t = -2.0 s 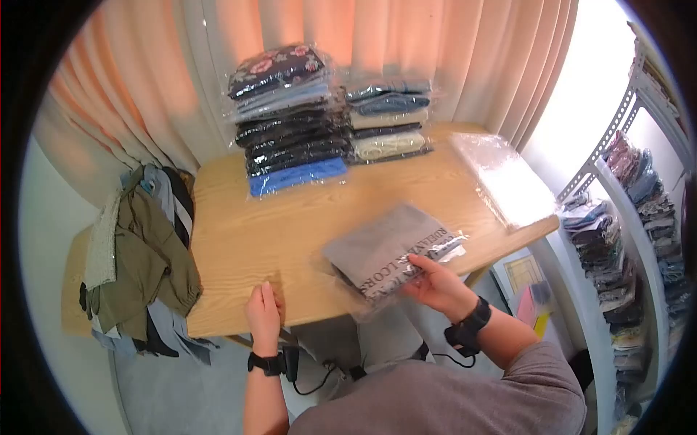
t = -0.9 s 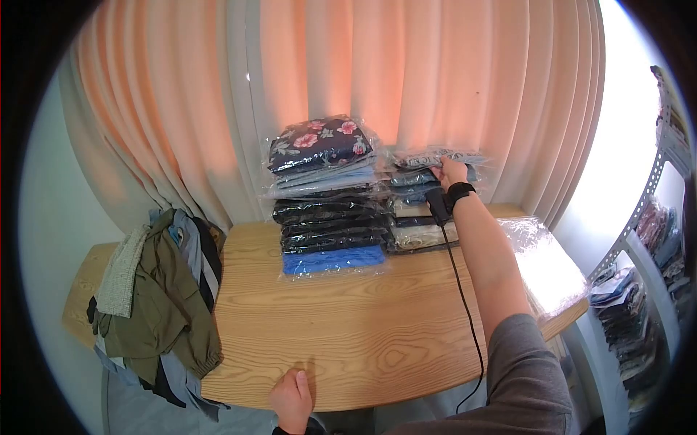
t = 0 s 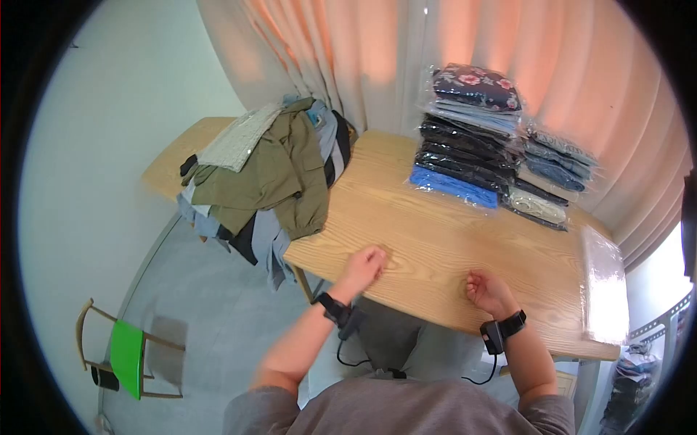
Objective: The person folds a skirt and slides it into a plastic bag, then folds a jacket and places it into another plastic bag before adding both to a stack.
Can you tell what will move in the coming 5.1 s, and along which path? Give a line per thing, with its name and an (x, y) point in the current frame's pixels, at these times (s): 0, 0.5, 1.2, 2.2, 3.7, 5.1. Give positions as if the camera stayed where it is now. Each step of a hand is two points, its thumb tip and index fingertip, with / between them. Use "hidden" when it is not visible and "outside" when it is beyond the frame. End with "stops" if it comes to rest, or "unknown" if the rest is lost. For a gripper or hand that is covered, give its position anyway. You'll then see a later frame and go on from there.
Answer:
light green tweed skirt: (240, 137) (240, 137) (236, 129) (417, 270) (482, 258) (460, 283)
left hand: (381, 253)/(379, 260) (244, 175)/(234, 167) (235, 124)/(239, 120) (457, 303)/(461, 303) (405, 169)/(404, 172) (430, 332)/(442, 318)
right hand: (475, 270)/(472, 274) (491, 291)/(489, 292) (490, 288)/(488, 289) (481, 295)/(475, 284) (565, 244)/(564, 241) (451, 347)/(457, 319)

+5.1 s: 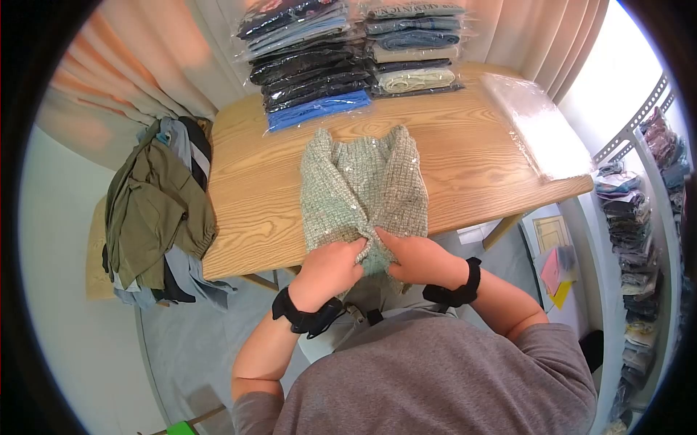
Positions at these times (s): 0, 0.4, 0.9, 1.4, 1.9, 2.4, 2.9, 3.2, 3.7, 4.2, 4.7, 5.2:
light green tweed skirt: (364, 198) (367, 210) (358, 168) (357, 185) (355, 175) (353, 182) (356, 182) stops
left hand: (356, 268)/(362, 245) (327, 158)/(304, 155) (292, 114)/(287, 99) (334, 158)/(326, 130) (358, 229)/(351, 201) (343, 247)/(348, 220) (366, 256)/(341, 223) (342, 252)/(342, 226) (339, 266)/(357, 244) (339, 281)/(331, 248) (284, 176)/(284, 170) (344, 163)/(344, 151)
right hand: (391, 269)/(381, 237) (403, 149)/(425, 139) (381, 92)/(385, 71) (355, 157)/(348, 123) (390, 225)/(390, 193) (390, 226)/(381, 206) (388, 233)/(384, 203) (414, 227)/(391, 217) (405, 250)/(385, 235) (372, 254)/(347, 237) (375, 150)/(371, 146) (347, 120)/(354, 111)

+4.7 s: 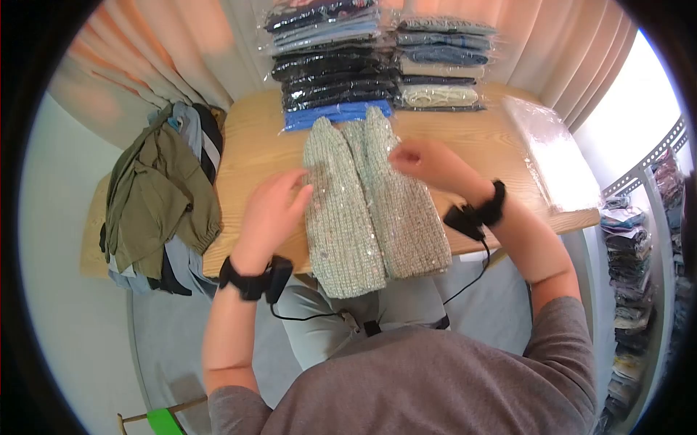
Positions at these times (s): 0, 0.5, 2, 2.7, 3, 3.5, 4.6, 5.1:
light green tweed skirt: (372, 207) (370, 199) (377, 203) (374, 202) (375, 203) (375, 203) (383, 236) (382, 234)
left hand: (302, 185)/(302, 177) (360, 174)/(360, 161) (361, 146)/(351, 151) (368, 162)/(353, 144) (357, 178)/(355, 155) (375, 273)/(377, 243) (329, 278)/(357, 268) (329, 263)/(361, 245)
right hand: (396, 168)/(392, 162) (369, 131)/(376, 122) (366, 160)/(364, 122) (400, 273)/(373, 237) (406, 277)/(385, 236) (402, 285)/(392, 257) (444, 262)/(414, 261) (435, 258)/(403, 247)

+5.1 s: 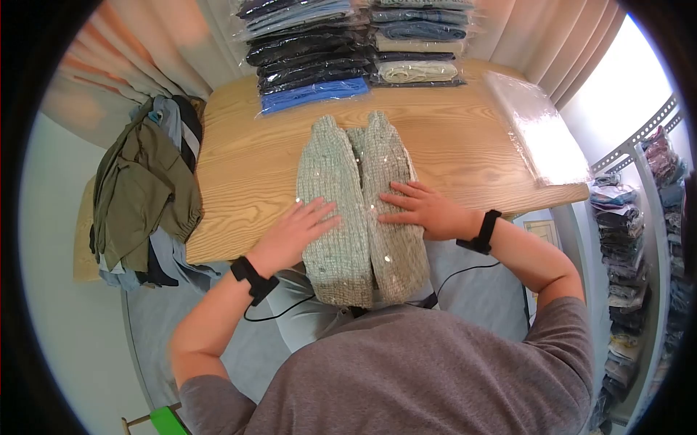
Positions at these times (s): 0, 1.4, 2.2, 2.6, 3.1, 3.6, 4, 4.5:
light green tweed skirt: (360, 210) (358, 152) (352, 100) (355, 163) (355, 161) stops
left hand: (307, 241)/(338, 220) (307, 128)/(313, 134) (315, 105)/(312, 88) (291, 202)/(304, 178) (388, 232)/(388, 207) (355, 221)/(345, 196) (353, 208)/(337, 184) (380, 221)/(375, 196)
right hand: (416, 231)/(381, 220) (409, 121)/(397, 129) (405, 103)/(396, 79) (432, 181)/(416, 165) (386, 190)/(399, 148) (394, 190)/(393, 148) (396, 185)/(401, 152) (388, 192)/(392, 188)

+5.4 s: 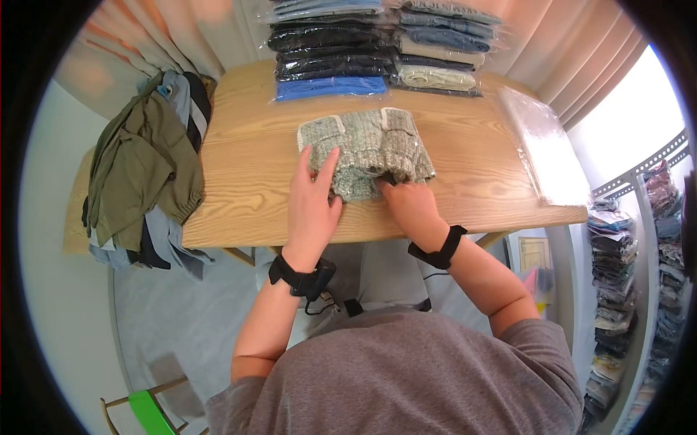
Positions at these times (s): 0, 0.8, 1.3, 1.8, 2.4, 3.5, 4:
clear plastic bag: hidden hidden hidden (561, 148) (556, 148) (503, 162) (415, 211)
left hand: (333, 193)/(332, 155) (345, 190)/(343, 161) (347, 184)/(350, 143) (346, 202)/(362, 164) (347, 207)/(360, 164) (400, 183)/(402, 164) (301, 176)/(302, 159)
right hand: (391, 195)/(385, 186) (414, 166)/(422, 134) (406, 188)/(399, 150) (472, 148)/(479, 124) (544, 168)/(544, 169) (409, 240)/(410, 236) (478, 203)/(470, 197)

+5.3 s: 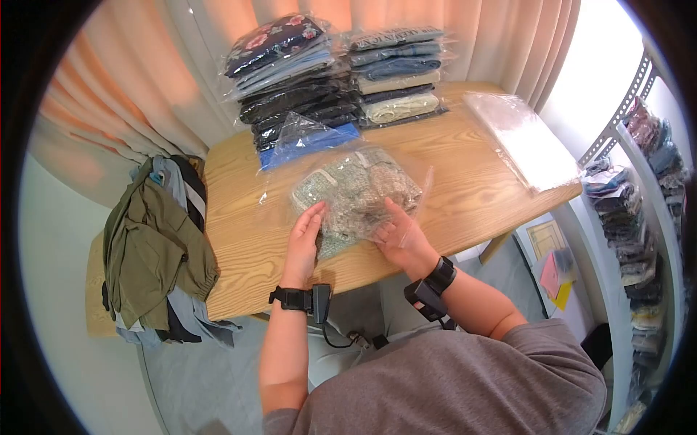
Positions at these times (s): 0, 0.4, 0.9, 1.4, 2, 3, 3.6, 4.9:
light green tweed skirt: (355, 198) (355, 198) (355, 198) (384, 204) (429, 203) (428, 203) (434, 207) (461, 224)
clear plastic bag: (340, 187) (327, 201) (267, 226) (272, 239) (237, 235) hidden hidden hidden
left hand: (316, 214)/(322, 202) (296, 231)/(298, 221) (201, 273)/(198, 256) (210, 267)/(200, 245) (192, 268)/(173, 255) (381, 241)/(370, 214) (396, 253)/(378, 213) (445, 248)/(419, 221)
right hand: (391, 200)/(374, 211) (417, 194)/(424, 183) (403, 168)/(409, 175) (422, 192)/(434, 178) (472, 196)/(476, 184) (484, 225)/(480, 211) (477, 239)/(482, 210) (512, 229)/(509, 229)

